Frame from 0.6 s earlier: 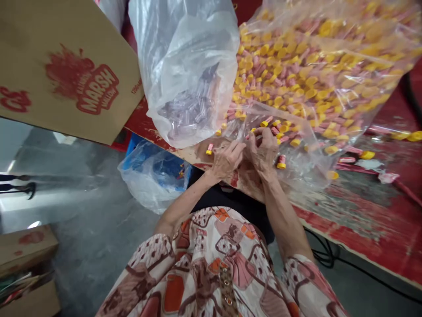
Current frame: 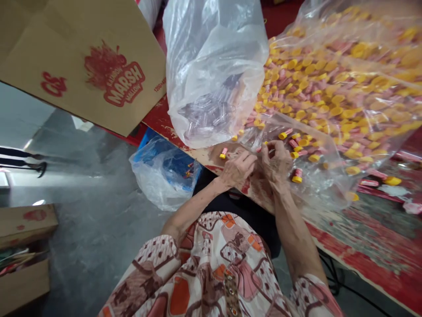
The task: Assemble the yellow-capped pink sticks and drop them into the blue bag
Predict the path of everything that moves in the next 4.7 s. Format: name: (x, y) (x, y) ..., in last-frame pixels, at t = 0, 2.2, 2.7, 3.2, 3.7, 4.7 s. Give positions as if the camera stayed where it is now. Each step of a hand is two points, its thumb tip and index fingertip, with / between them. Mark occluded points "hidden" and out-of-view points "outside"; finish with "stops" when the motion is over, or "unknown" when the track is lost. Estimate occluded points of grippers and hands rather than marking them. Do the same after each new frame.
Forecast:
bunch of assembled yellow-capped pink sticks: hidden hidden (211, 160) (231, 174) (187, 169) hidden
left hand: (254, 161)/(256, 162) (212, 157)/(217, 155) (206, 145)/(209, 148) (228, 153)/(224, 156) (181, 164)/(180, 166) (216, 130)/(214, 123)

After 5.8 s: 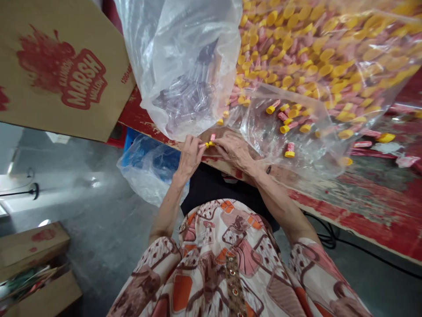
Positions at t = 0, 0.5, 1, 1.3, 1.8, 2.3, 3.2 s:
yellow-capped pink stick: hidden hidden (220, 137) (220, 137) (231, 129) (230, 126) (224, 130)
left hand: (205, 145)/(203, 146) (205, 142)/(206, 134) (211, 140)/(208, 129) (211, 141)/(212, 140) (206, 136)/(209, 134) unknown
right hand: (214, 144)/(211, 146) (213, 145)/(211, 142) (218, 138)/(218, 141) (221, 138)/(218, 138) (230, 129)/(227, 129) (233, 128)/(228, 127) (228, 126)/(227, 130)

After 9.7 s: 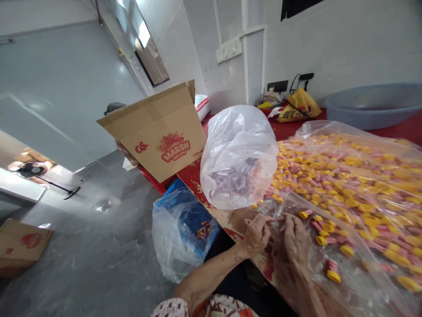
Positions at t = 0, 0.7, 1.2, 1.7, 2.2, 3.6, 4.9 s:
left hand: (267, 230)/(275, 224) (268, 218)/(273, 211) (264, 207)/(261, 201) (272, 220)/(276, 222) (247, 184)/(242, 181) (264, 206)/(261, 211) (263, 219)/(264, 218)
right hand: (288, 214)/(281, 218) (288, 213)/(280, 215) (338, 262)/(338, 266) (285, 220)/(289, 223) (272, 222)/(266, 217) (276, 214)/(279, 215) (315, 221)/(304, 215)

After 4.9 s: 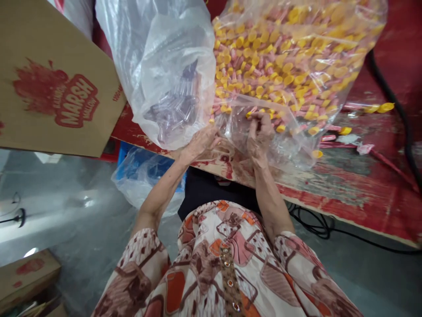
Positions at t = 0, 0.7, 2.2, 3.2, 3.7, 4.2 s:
yellow-capped pink stick: hidden hidden (223, 132) (224, 126) (214, 131) (219, 134)
left hand: (217, 139)/(217, 138) (225, 141)/(225, 140) (162, 166)/(165, 164) (191, 133)/(190, 130) (206, 133)/(206, 131) (216, 134)/(214, 135)
right hand: (256, 117)/(248, 116) (263, 134)/(262, 126) (224, 134)/(221, 131) (225, 132)/(219, 130) (216, 127)/(219, 129) (212, 136)/(217, 131)

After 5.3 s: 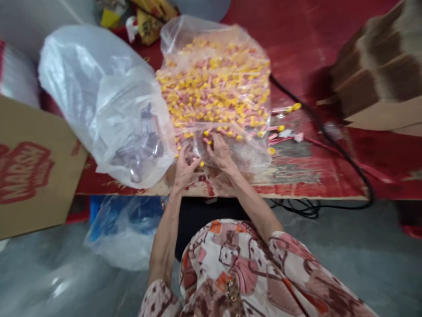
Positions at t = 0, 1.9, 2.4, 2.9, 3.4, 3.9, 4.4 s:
left hand: (199, 154)/(192, 143) (181, 204)/(194, 179) (191, 207)/(201, 166) (196, 170)/(202, 163) (190, 167)/(193, 167) (157, 163)/(155, 157) (152, 159)/(152, 155)

